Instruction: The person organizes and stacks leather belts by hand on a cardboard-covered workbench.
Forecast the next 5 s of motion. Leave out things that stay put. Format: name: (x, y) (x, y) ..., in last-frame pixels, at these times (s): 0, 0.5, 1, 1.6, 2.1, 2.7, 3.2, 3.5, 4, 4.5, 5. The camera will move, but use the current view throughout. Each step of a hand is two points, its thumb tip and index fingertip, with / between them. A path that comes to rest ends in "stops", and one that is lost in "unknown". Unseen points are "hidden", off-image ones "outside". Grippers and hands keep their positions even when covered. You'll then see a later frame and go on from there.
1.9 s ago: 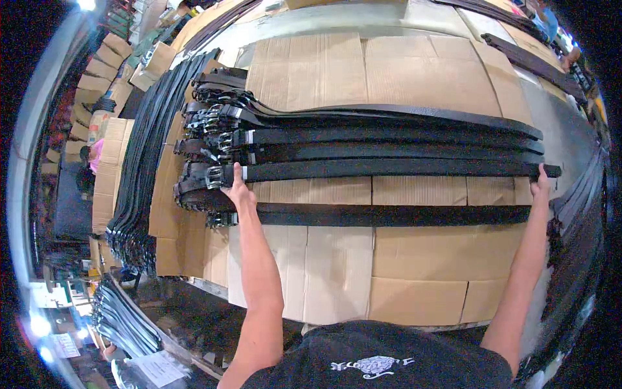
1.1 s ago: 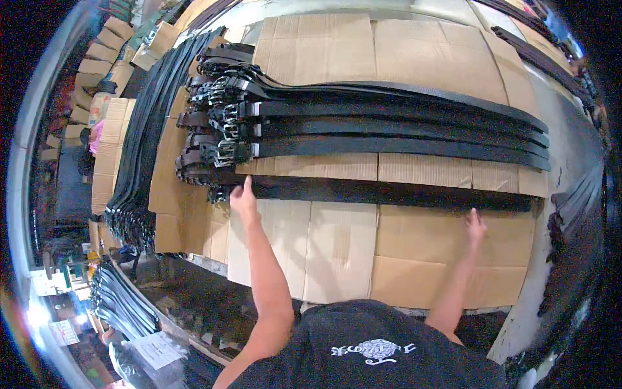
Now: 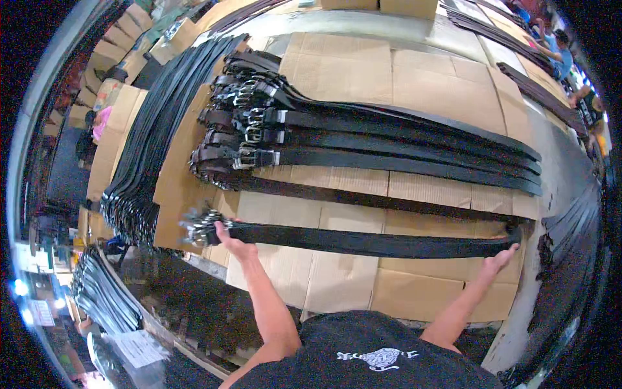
bundle of black belts: (367, 243) (406, 159) (424, 151) (412, 147) (403, 150) (398, 144) (401, 143) (409, 159) (405, 165) (401, 162) (416, 164)
left hand: (216, 223)/(226, 218) (242, 117)/(247, 118) (270, 103)/(264, 128) (245, 117)/(215, 137) (263, 122)/(252, 116) (262, 138)/(261, 118) (247, 138)/(252, 113) (241, 160)/(245, 139) (260, 170)/(264, 147) (262, 158)/(257, 136) (266, 158)/(274, 132)
right hand: (515, 243)/(506, 234) (564, 191)/(559, 184) (534, 159)/(532, 161) (468, 168)/(482, 153) (451, 170)/(461, 150) (432, 159)/(435, 142) (442, 158)/(444, 140) (490, 167)/(490, 155) (541, 181)/(543, 168) (517, 193)/(526, 171) (525, 191)/(521, 178)

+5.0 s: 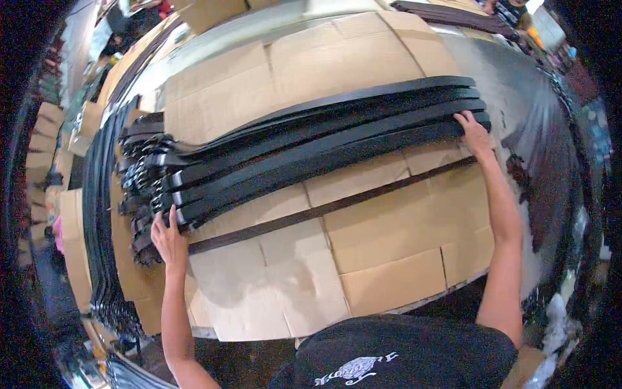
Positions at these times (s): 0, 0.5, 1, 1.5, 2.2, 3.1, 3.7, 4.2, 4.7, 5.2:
bundle of black belts: (326, 161) (326, 159) (326, 161) (315, 160) (314, 171) stops
bundle of black belts: (319, 105) (319, 105) (319, 105) (319, 105) (305, 121) (301, 123) (298, 123) (297, 122) (290, 120) (294, 124)
left hand: (180, 231)/(171, 206) (178, 224)/(170, 210) (177, 227)/(170, 209) (191, 220)/(165, 199) (171, 150)/(182, 141) (158, 160)/(167, 150) (149, 161)/(154, 152) (153, 162)/(156, 154) (147, 141)/(147, 135) (152, 159)/(153, 156)
right hand: (468, 128)/(458, 116) (473, 117)/(471, 106) (411, 147)/(407, 128) (375, 150)/(377, 133) (321, 116)/(314, 99) (318, 121)/(315, 99) (316, 119)/(313, 101) (319, 118)/(316, 101) (314, 118)/(312, 101) (320, 117)/(317, 101)

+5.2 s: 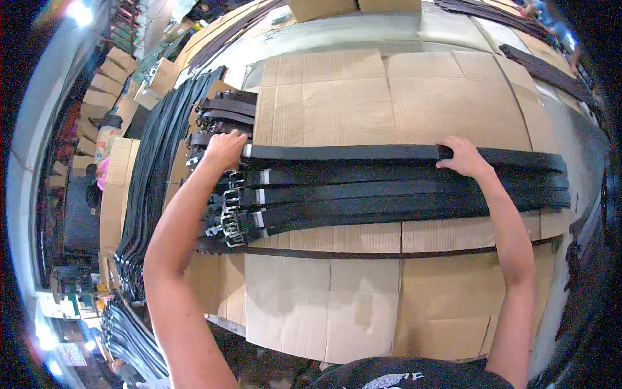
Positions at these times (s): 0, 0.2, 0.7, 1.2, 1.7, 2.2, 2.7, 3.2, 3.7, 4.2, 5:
bundle of black belts: (398, 153) (400, 153) (416, 153) (428, 137) stops
left hand: (238, 147)/(240, 144) (230, 162)/(238, 148) (233, 177)/(245, 143) (237, 180)/(242, 138) (374, 346)/(376, 328) (405, 357)/(417, 347) outside unknown
right hand: (440, 164)/(440, 144) (442, 166)/(442, 145) (457, 170)/(461, 144) (517, 188)/(534, 171) (452, 342)/(463, 335) (456, 374)/(466, 367) outside outside outside outside outside

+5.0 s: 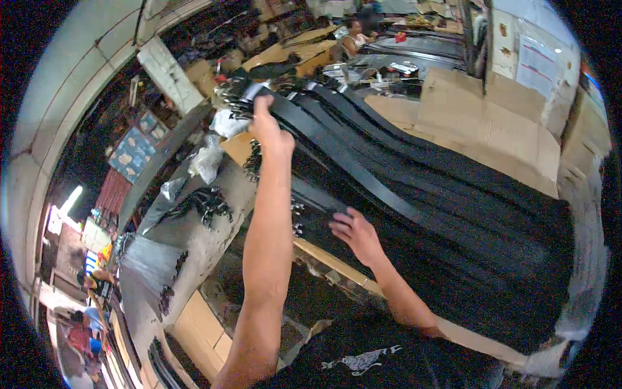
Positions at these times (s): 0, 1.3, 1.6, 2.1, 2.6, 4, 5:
bundle of black belts: (360, 177) outside outside outside outside outside outside
left hand: (267, 98)/(270, 97) outside unknown
right hand: (357, 219)/(347, 210) (173, 178)/(173, 168) (137, 258)/(138, 265) (158, 329)/(160, 331) (172, 359)/(173, 359) (215, 379)/(221, 374) (261, 363)/(259, 356)

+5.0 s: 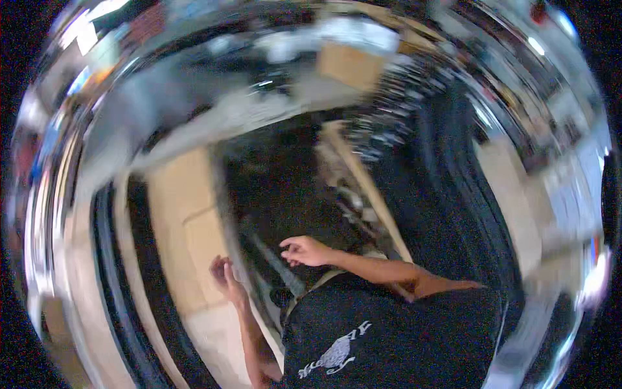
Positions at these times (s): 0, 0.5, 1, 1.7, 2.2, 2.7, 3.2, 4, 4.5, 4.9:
bundle of black belts: hidden hidden (434, 182) (426, 177) (450, 170) (470, 184) (374, 199) (224, 323) (213, 307) (217, 308)
left hand: (227, 264)/(220, 257) (405, 133)/(400, 133) (444, 82)/(436, 84) (435, 80)/(428, 83) (467, 77)/(467, 80) (499, 72)/(497, 48) (135, 147)/(151, 129) outside outside outside
right hand: (286, 255)/(282, 246) (404, 230)/(400, 227) (435, 225)/(430, 221) (445, 207)/(439, 203) (464, 182)/(445, 176) (506, 245)/(502, 229) (559, 213)/(559, 204) (166, 126)/(159, 140) (163, 199)/(163, 203) (157, 207)/(159, 209)

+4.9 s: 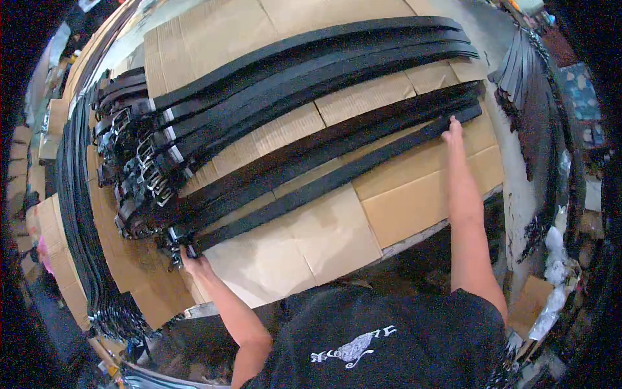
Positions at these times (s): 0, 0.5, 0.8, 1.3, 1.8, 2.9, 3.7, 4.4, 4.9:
bundle of black belts: (335, 179) (344, 167) (342, 167) (318, 174) (325, 174) (325, 174) hidden hidden hidden
bundle of black belts: hidden hidden hidden hidden hidden hidden outside (437, 388) outside
left hand: (181, 247)/(182, 243) (180, 246)/(179, 240) (176, 248)/(174, 239) (169, 245)/(170, 254) (177, 251)/(173, 261) (387, 243)/(399, 227) outside/(498, 381) (503, 388)/(502, 382) outside
right hand: (453, 114)/(448, 114) (446, 110)/(453, 111) (436, 114)/(447, 116) (439, 109)/(446, 119) (440, 111)/(441, 116) (417, 312)/(428, 305) outside outside outside

